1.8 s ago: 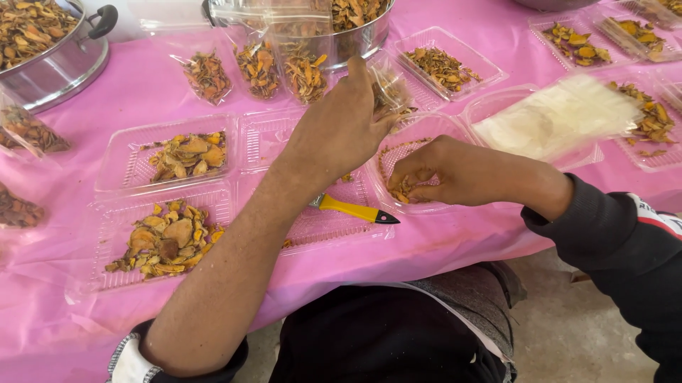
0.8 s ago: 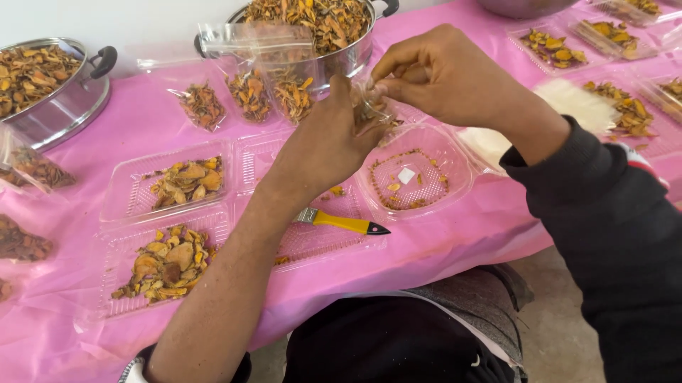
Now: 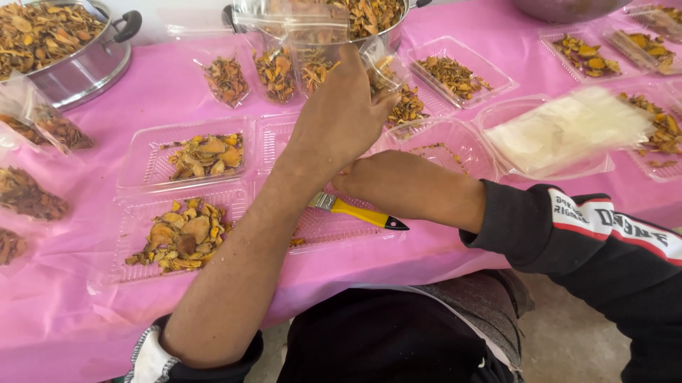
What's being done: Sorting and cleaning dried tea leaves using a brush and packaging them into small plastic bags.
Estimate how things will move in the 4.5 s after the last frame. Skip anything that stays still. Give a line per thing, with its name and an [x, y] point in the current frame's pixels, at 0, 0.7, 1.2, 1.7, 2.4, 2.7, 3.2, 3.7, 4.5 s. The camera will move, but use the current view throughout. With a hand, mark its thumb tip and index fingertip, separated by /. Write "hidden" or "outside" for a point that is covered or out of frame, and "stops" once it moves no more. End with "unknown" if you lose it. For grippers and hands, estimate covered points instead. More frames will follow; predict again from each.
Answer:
small clear zip bag of dried leaves: [384, 70] [402, 76] [402, 77] [401, 84] [418, 89] [393, 95] [394, 138] [375, 149] [387, 131]
left hand: [394, 94]/[365, 77] [422, 95]/[392, 69] [419, 102]/[387, 73] [416, 105]/[387, 40] [440, 118]/[408, 96] [427, 104]/[394, 91] [387, 86]/[379, 111] [381, 82]/[372, 111] [381, 85]/[371, 110]
right hand: [346, 193]/[337, 184] [433, 43]/[409, 49] [485, 55]/[447, 40] [476, 152]/[440, 156] [467, 78]/[465, 75] [428, 88]/[421, 101] [435, 117]/[430, 104] [402, 153]/[379, 131] [405, 141]/[390, 102]

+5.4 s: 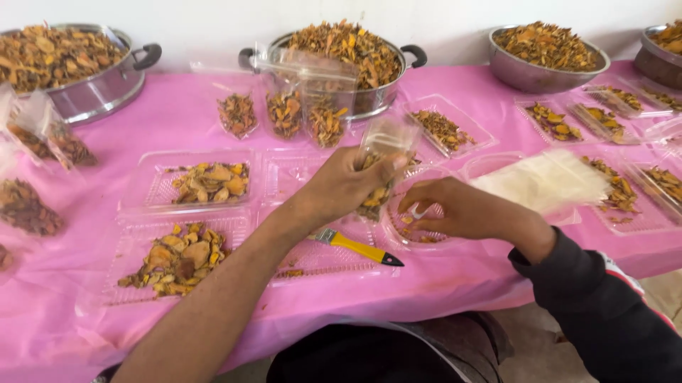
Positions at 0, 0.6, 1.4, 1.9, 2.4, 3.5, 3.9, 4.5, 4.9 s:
small clear zip bag of dried leaves: [380, 170] [399, 176] [386, 190] [383, 188] [384, 190] [379, 243] [390, 241] [393, 251] [379, 257]
left hand: [399, 159]/[384, 189] [422, 204]/[405, 202] [416, 198]/[392, 209] [410, 197]/[390, 207] [408, 198]/[391, 207] [408, 226]/[427, 218] [408, 212]/[399, 217] [409, 231]/[404, 235] [404, 224]/[387, 233]
right hand: [413, 226]/[398, 213] [469, 153]/[459, 142] [452, 218]/[447, 206] [446, 204]/[444, 198] [438, 216]/[432, 211] [422, 220]/[432, 206] [424, 215]/[432, 190] [420, 227]/[426, 226] [414, 224]/[421, 218]

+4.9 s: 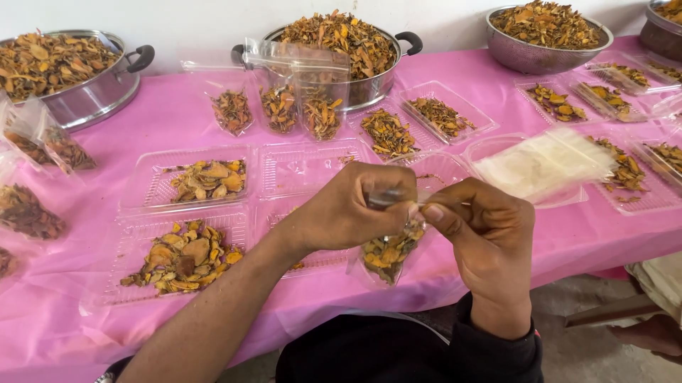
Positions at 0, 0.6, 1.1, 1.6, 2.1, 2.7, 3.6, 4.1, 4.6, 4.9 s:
small clear zip bag of dried leaves: [390, 247] [397, 258] [404, 244] [409, 247] [396, 275] [380, 274] [248, 110] stops
left hand: [416, 211]/[399, 220] [417, 214]/[397, 224] [423, 205]/[409, 216] [412, 211]/[409, 213] [419, 241]/[389, 234] [379, 327]/[368, 264] [319, 281]/[303, 278] [313, 286]/[301, 287] [319, 287]/[309, 278] [321, 289]/[312, 289]
right hand: [425, 211]/[432, 204] [429, 215]/[438, 210] [430, 209]/[445, 214] [430, 212]/[431, 217] [418, 245]/[440, 252] [398, 243]/[396, 256] [253, 92]/[256, 96] [285, 99]/[283, 91] [477, 262]/[458, 243] [481, 254]/[480, 208]

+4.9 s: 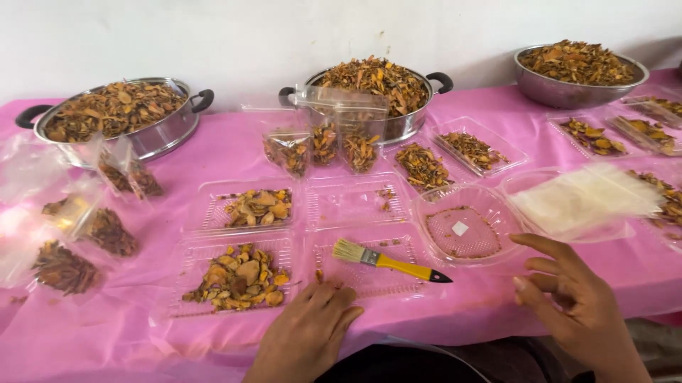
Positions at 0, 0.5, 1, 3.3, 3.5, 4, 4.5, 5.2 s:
yellow-handled brush: [389, 262] [389, 262] [419, 262] [539, 307] [532, 315] [509, 315] [505, 341] [467, 340]
nearly empty clear rectangular clamshell container: [359, 227] [359, 227] [366, 231] [380, 305] [381, 303] [375, 305] [375, 304] [384, 304]
left hand: [360, 312]/[350, 311] [364, 308]/[355, 298] [347, 318]/[345, 300] outside [269, 375]/[256, 378] [267, 330]/[251, 326] outside [181, 307]/[173, 289]
right hand: [516, 286]/[513, 239] [459, 306]/[443, 276] [460, 302]/[446, 262] [603, 276]/[582, 290] [610, 286]/[570, 294] [477, 323]/[449, 284] [453, 314]/[430, 281] [453, 315]/[427, 282]

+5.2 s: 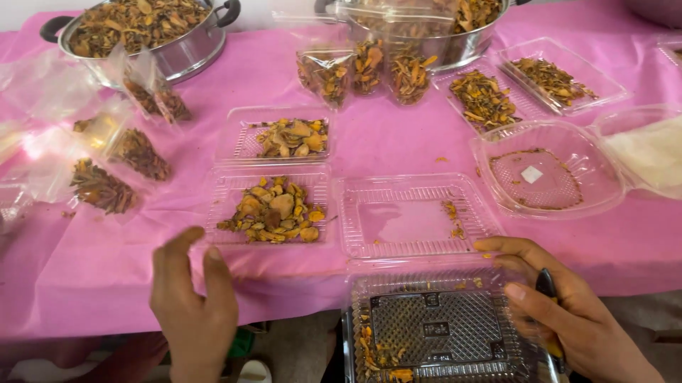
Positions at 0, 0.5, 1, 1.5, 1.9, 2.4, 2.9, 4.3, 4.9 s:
yellow-handled brush: [553, 335] [551, 289] [560, 337] [535, 339] [530, 338] [538, 332] [530, 309] [396, 237] [616, 287]
nearly empty clear rectangular clamshell container: [424, 263] [426, 260] [419, 264] [400, 262] [395, 263] [383, 251] [377, 249] [262, 192] [264, 162]
clear clamshell container of dried slices: [272, 166] [272, 166] [290, 166] [290, 167] [291, 164] [306, 163] [370, 172] [401, 171] [401, 171]
left hand: [209, 252]/[201, 233] [199, 225]/[191, 215] [221, 230]/[218, 227] [224, 227]/[217, 226] [225, 224]/[215, 225] [236, 234]/[233, 211] [281, 248]/[277, 218] [202, 194]/[213, 194] [211, 148]/[213, 150]
right hand: [509, 286]/[479, 245] [511, 283]/[476, 241] [516, 291]/[479, 248] [486, 286]/[456, 248] [485, 289]/[456, 246] [488, 280]/[454, 236] [479, 284]/[449, 232] [323, 194]/[309, 162] [578, 225]/[522, 229]

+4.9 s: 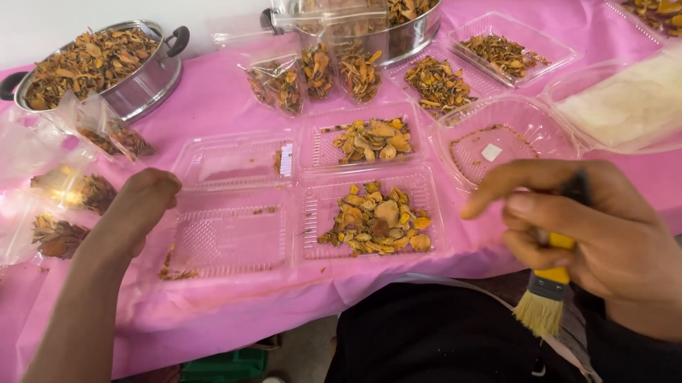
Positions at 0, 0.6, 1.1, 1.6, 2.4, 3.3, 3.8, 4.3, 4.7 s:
yellow-handled brush: [557, 255] [583, 242] [491, 205] [487, 213] [435, 223] [437, 174] [422, 155] [453, 199] [451, 233]
large tan dried slice: [387, 212] [388, 204] [388, 199] [382, 188] [374, 179] [378, 189] [381, 184] [362, 175] [366, 178]
left hand: [174, 184]/[180, 185] [372, 235]/[360, 231] [388, 193]/[367, 205] [380, 181]/[351, 195] [369, 173]/[354, 187] [374, 179]/[357, 194] [381, 189]/[379, 199] [359, 178]/[345, 188] [357, 182]/[343, 191]
right hand: [514, 201]/[467, 214] outside/[588, 197] [502, 207]/[486, 193] [516, 227]/[500, 197] [450, 226]/[437, 218] [411, 207]/[405, 180] [403, 166]/[398, 167] [484, 203]/[451, 197] [486, 231]/[452, 225]

